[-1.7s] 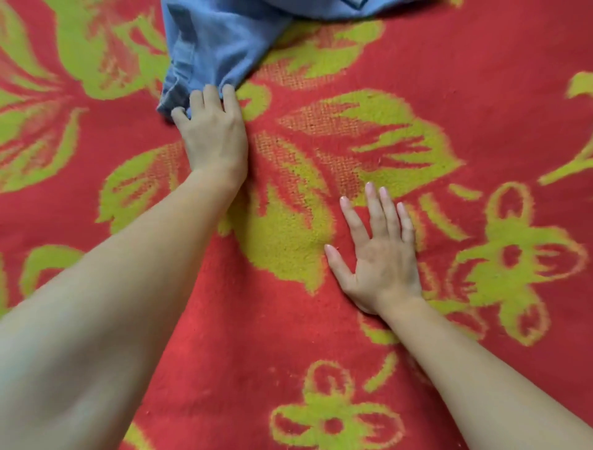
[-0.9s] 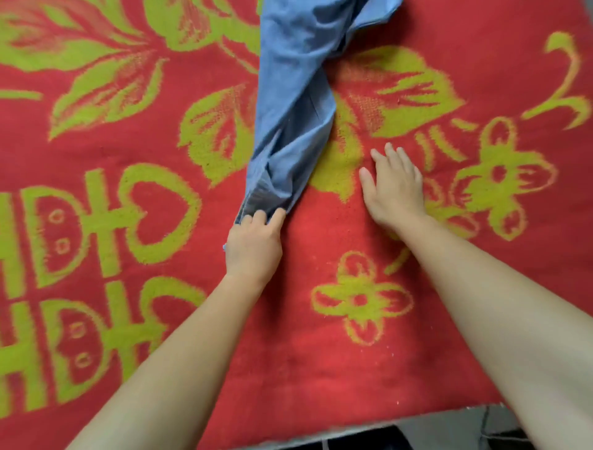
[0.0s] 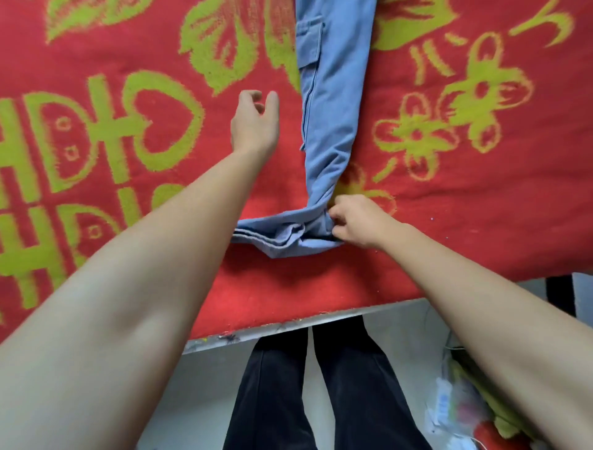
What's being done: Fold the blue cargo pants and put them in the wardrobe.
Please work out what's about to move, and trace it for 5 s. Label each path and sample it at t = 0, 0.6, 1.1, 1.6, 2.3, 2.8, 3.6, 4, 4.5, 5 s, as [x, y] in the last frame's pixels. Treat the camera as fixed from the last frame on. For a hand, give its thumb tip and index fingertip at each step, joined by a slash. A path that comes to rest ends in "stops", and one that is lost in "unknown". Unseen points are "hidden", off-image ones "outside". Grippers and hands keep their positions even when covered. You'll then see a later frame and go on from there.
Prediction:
blue cargo pants: [335, 84] [338, 124] [317, 134] [308, 137] [301, 133] [317, 153] hidden hidden hidden hidden
left hand: [271, 92]/[261, 98] [281, 186]/[299, 169] [274, 105]/[240, 50] [256, 96]/[240, 98] [401, 96]/[404, 73] [363, 128]/[356, 91] unknown
right hand: [336, 227]/[336, 227] [353, 109]/[372, 97] [316, 222]/[310, 224] [363, 130]/[407, 82] [371, 192]/[387, 182] [389, 206]/[378, 198] unknown

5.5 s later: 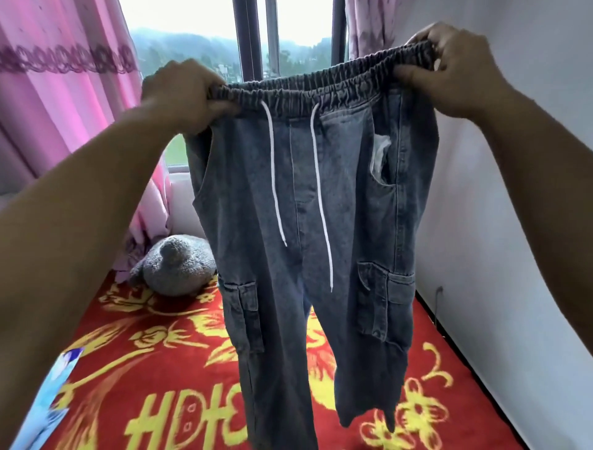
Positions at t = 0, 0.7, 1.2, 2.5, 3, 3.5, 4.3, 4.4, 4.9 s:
blue cargo pants: [310, 246] [295, 170] [286, 309] outside outside stops
left hand: [238, 109]/[227, 107] [212, 80]/[217, 64] [233, 331]/[225, 326] outside outside/[251, 449] outside/[271, 429] outside outside outside
right hand: [397, 72]/[409, 52] [381, 47]/[382, 35] [344, 304]/[339, 293] outside outside/[317, 441] outside/[320, 425] outside outside outside

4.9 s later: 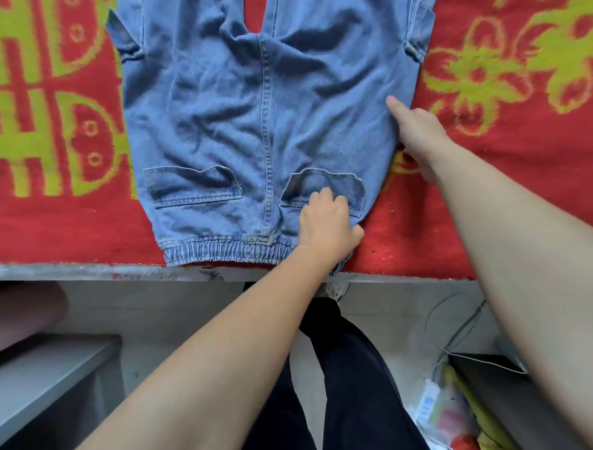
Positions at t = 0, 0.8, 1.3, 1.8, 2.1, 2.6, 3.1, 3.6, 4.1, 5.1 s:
blue cargo pants: [269, 111] [208, 108] [213, 79] [222, 95] [223, 97] [219, 98] [238, 105] [246, 104] [254, 82] [265, 77]
left hand: [358, 223]/[340, 210] [152, 196]/[148, 189] [145, 182]/[149, 199] [158, 206]/[182, 219] [142, 210]/[136, 228] [119, 183]/[108, 207] [152, 199]/[154, 220] [184, 207]/[164, 210] [155, 157]/[146, 157] outside
right hand: [385, 98]/[385, 119] [127, 12]/outside [204, 121]/[227, 116] [207, 205]/[252, 178] [232, 240]/[253, 207] [167, 258]/[228, 204] [246, 256]/[243, 215] [249, 255]/[229, 221] [191, 186]/[240, 197] outside

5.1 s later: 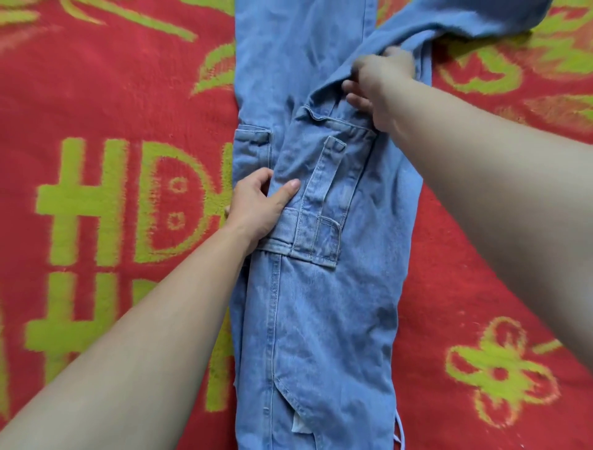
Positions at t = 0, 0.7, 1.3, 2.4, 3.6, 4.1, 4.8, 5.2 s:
blue cargo pants: [329, 223] [322, 219] [322, 197] [322, 197] [322, 197] [316, 197] [316, 281] [319, 249]
left hand: [303, 176]/[292, 185] [244, 175]/[231, 185] [283, 62]/[220, 11] [271, 48]/[218, 13] [280, 361]/[238, 324] outside outside outside
right hand: [361, 67]/[360, 58] [295, 62]/[289, 43] [317, 109]/[325, 76] outside [341, 361]/[389, 321] outside outside outside

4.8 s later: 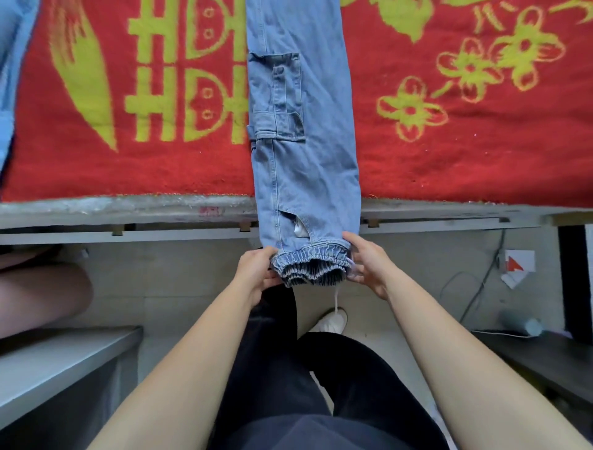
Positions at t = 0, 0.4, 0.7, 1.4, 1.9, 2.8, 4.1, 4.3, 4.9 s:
blue cargo pants: [302, 116] [302, 94] [305, 102] [304, 104] [303, 94] [303, 114] [304, 99] [303, 98] [301, 83]
left hand: [277, 254]/[282, 256] [259, 112]/[266, 111] [282, 109]/[279, 80] [289, 113]/[289, 91] [270, 166]/[286, 130] [260, 137]/[269, 127] [285, 111]/[281, 92] [287, 111]/[282, 93] [283, 147]/[289, 103]
right hand: [341, 234]/[336, 246] [345, 100]/[338, 120] [324, 90]/[336, 102] [324, 107]/[340, 81] [329, 142]/[319, 127] [344, 132]/[334, 115] [301, 142]/[311, 111] [309, 168]/[312, 114] [320, 135]/[313, 106]

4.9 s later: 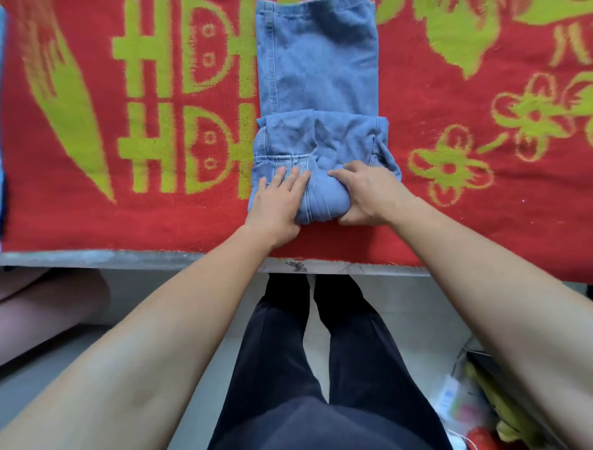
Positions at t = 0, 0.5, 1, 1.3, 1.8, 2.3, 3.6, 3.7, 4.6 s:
blue cargo pants: [320, 135] [327, 175] [322, 138] [323, 134] [322, 133] [323, 137] hidden hidden hidden
left hand: [295, 224]/[305, 171] [286, 202]/[292, 181] [287, 153]/[283, 120] [294, 139]/[289, 109] [287, 136]/[237, 136] [293, 132]/[290, 136] unknown
right hand: [339, 220]/[333, 175] [353, 193]/[353, 171] [343, 148]/[345, 109] [331, 140]/[338, 103] [340, 131]/[405, 98] [333, 125]/[342, 137] unknown

